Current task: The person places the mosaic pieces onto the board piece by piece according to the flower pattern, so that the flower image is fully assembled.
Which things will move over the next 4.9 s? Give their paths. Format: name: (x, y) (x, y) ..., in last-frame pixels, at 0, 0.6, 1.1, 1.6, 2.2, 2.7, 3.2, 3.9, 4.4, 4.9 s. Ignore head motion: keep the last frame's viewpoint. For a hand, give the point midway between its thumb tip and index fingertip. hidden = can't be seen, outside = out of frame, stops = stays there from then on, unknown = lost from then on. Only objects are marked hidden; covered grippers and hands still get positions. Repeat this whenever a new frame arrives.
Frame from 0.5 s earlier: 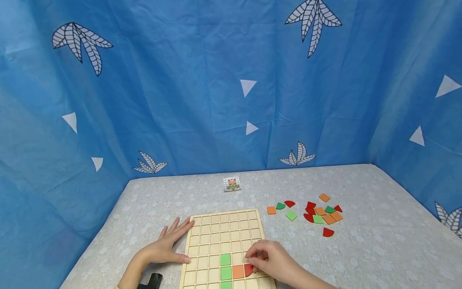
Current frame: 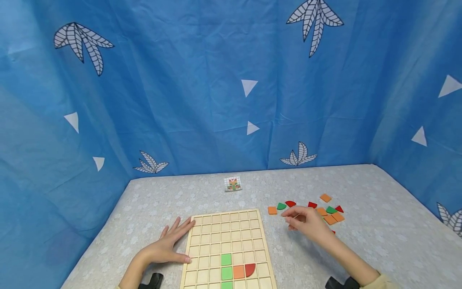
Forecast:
light green square tile: (319, 220) (319, 220) (320, 220) (318, 220) (318, 220) (316, 218) (302, 215) (267, 226) (250, 245) (249, 253)
right hand: (284, 221) (318, 217) (322, 218) (319, 222) (320, 220) (318, 218) (305, 213) (268, 225) (251, 244) (250, 252)

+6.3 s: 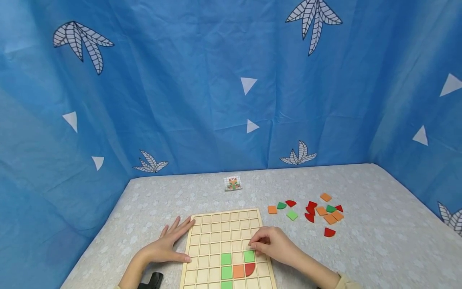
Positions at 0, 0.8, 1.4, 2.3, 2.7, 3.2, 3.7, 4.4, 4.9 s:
red quarter-circle tile: (329, 232) (329, 232) (329, 232) (328, 232) (327, 231) (325, 229) (315, 228) (284, 225) (259, 228)
right hand: (249, 250) (297, 207) (316, 218) (328, 235) (327, 235) (323, 231) (316, 228) (280, 220) (255, 226)

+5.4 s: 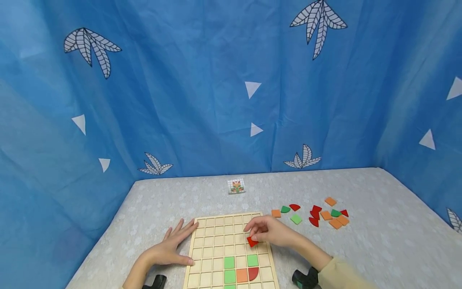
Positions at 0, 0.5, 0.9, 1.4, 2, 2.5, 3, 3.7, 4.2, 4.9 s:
red quarter-circle tile: (252, 241) (246, 240) (241, 253) (241, 258) stops
right hand: (247, 237) (243, 240) (239, 252) (238, 257) (240, 261) (240, 263) (239, 257) (277, 217) (300, 216) (297, 219)

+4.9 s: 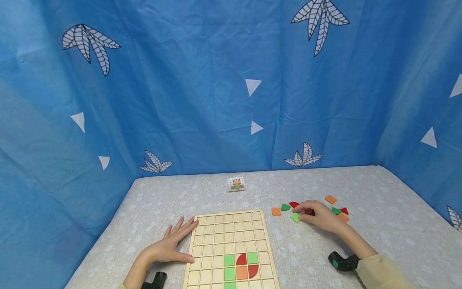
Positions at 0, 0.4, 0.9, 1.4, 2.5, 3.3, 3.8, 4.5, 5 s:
light green square tile: (295, 218) (295, 217) (297, 218) (298, 219) (250, 220) (207, 252) (206, 258) stops
right hand: (297, 217) (297, 217) (300, 219) (301, 219) (252, 220) (209, 251) (205, 257) (207, 258) (233, 227)

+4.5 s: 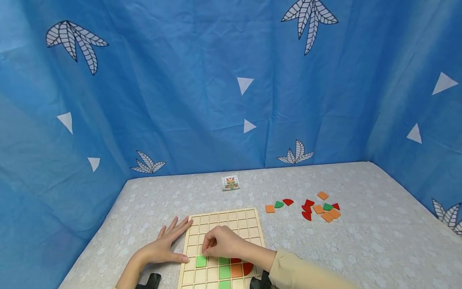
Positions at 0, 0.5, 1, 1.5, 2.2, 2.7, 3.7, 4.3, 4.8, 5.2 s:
orange square tile: (270, 209) (270, 209) (270, 209) (270, 209) (269, 209) (269, 211) (231, 238) (213, 267) (212, 273) (213, 272)
right hand: (202, 258) (227, 226) (266, 203) (273, 208) (272, 211) (271, 210) (233, 238) (214, 267) (213, 273) (212, 272)

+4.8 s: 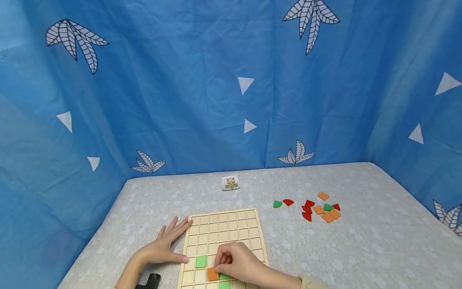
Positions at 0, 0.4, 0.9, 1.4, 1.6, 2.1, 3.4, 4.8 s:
right hand: (213, 273) (213, 273) (214, 274) (210, 276) (208, 280) (208, 281) (232, 233) (307, 218)

